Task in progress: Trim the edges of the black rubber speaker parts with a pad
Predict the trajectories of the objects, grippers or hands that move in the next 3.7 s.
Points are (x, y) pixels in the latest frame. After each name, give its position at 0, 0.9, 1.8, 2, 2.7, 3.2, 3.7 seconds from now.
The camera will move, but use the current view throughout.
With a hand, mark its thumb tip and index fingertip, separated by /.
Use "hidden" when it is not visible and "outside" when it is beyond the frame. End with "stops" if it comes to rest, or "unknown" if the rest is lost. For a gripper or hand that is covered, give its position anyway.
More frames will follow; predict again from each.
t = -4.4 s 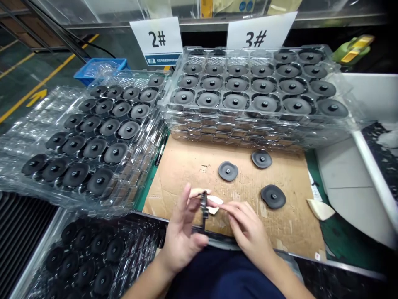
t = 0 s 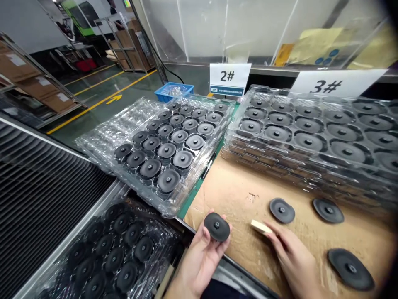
black rubber speaker part: (217, 226) (237, 253) hidden hidden (284, 262) (287, 268) (292, 276)
cream wedge-shaped pad: (261, 227) (239, 223) (328, 297) (308, 275) (279, 242) (301, 281) (336, 298)
left hand: (205, 227)/(211, 214) (244, 250)/(244, 227) unknown
right hand: (267, 237)/(263, 226) (265, 269)/(245, 240) outside outside (283, 254)/(273, 237) outside/(308, 273) outside/(324, 293)

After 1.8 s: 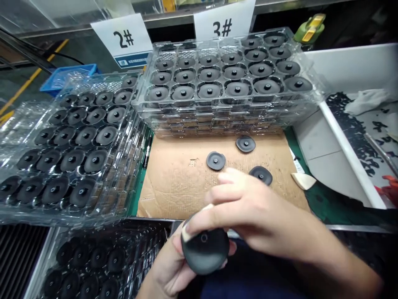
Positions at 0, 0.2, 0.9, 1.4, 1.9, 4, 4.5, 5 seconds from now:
black rubber speaker part: hidden hidden (197, 207) (195, 212) (180, 221) (195, 228) (198, 248) (189, 237)
cream wedge-shaped pad: (194, 224) (202, 209) (213, 188) (180, 223) (210, 217) (217, 194) (164, 245) (154, 268)
right hand: (199, 253)/(179, 255) (217, 233)/(193, 244) (216, 196)/(210, 187) (202, 230)/(184, 213) (217, 237)/(201, 219) (222, 194)/(210, 184) (205, 254)/(175, 242) (181, 257)/(157, 242)

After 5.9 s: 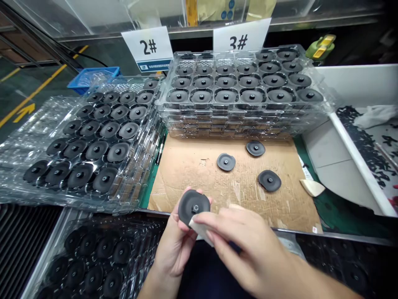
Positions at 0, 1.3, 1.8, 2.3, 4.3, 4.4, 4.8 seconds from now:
black rubber speaker part: (194, 208) hidden hidden (195, 210) (196, 219) (192, 225) (179, 217)
cream wedge-shaped pad: (201, 229) (192, 232) (201, 209) (198, 186) (202, 191) (179, 217) (207, 190)
right hand: (206, 229)/(188, 220) (222, 237)/(195, 229) (209, 224)/(189, 220) (211, 196)/(194, 191) (220, 202)/(202, 191) (204, 219)/(180, 217) (216, 190)/(207, 179)

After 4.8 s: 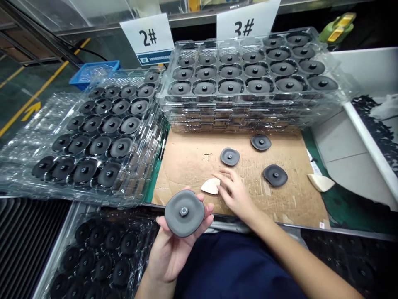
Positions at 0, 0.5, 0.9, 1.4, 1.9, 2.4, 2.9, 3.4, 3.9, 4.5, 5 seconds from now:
black rubber speaker part: (184, 213) (228, 216) (241, 243) (244, 242) (237, 229) (242, 239) (242, 246) (243, 249) (244, 244) (242, 240) (240, 241)
left hand: (158, 215)/(186, 192) (230, 237)/(195, 191) (253, 267)/(215, 185) (259, 281)/(224, 188) (244, 257)/(220, 188) (253, 277)/(219, 193) (256, 291)/(222, 193) (257, 295)/(229, 196) (256, 289)/(228, 197) (253, 280)/(229, 196) (255, 282)/(228, 198)
right hand: (220, 187)/(212, 175) (248, 209)/(242, 196) (259, 256)/(243, 236) (265, 259)/(262, 250) (252, 241)/(250, 242) (258, 255)/(257, 256) (260, 262)/(255, 255) (256, 261)/(262, 274) (268, 270)/(271, 259) (255, 262)/(253, 261) (253, 255)/(251, 266)

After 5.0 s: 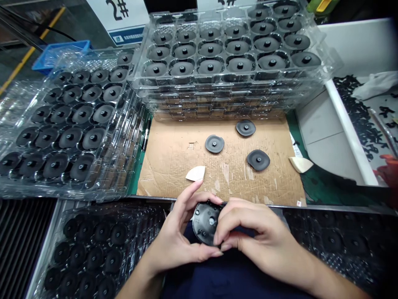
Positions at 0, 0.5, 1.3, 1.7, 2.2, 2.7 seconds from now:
black rubber speaker part: (210, 223) (210, 225) (215, 231) (217, 229) (222, 224) (237, 205)
left hand: (221, 260)/(200, 183) (218, 265)/(199, 181) (222, 275)/(205, 182) (226, 265)/(213, 180) (236, 256)/(222, 178) (253, 237)/(235, 164)
right hand: (223, 236)/(217, 246) (224, 235)/(219, 234) (229, 250)/(227, 242) (230, 243)/(226, 236) (238, 233)/(238, 232) (267, 217)/(269, 213)

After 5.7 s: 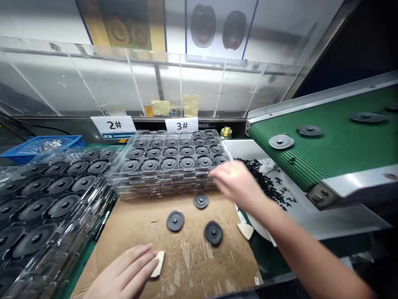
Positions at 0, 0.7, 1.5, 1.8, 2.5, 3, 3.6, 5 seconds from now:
cream wedge-shaped pad: (158, 263) (158, 263) (146, 267) (138, 249) outside (193, 284) (195, 259) (126, 272)
black rubber speaker part: (281, 142) (198, 286) outside outside (130, 294) outside (149, 277) (138, 276)
left hand: (146, 281)/(164, 265) outside/(166, 263) outside outside/(89, 291) outside/(139, 270) outside/(130, 277) (126, 285)/(150, 257) (142, 295)/(145, 258)
right hand: (216, 180)/(209, 177) outside/(170, 255) (153, 278)/(145, 263) (139, 255)/(140, 249) outside (196, 283)/(191, 270) (196, 272)/(193, 250) (143, 290)/(131, 271)

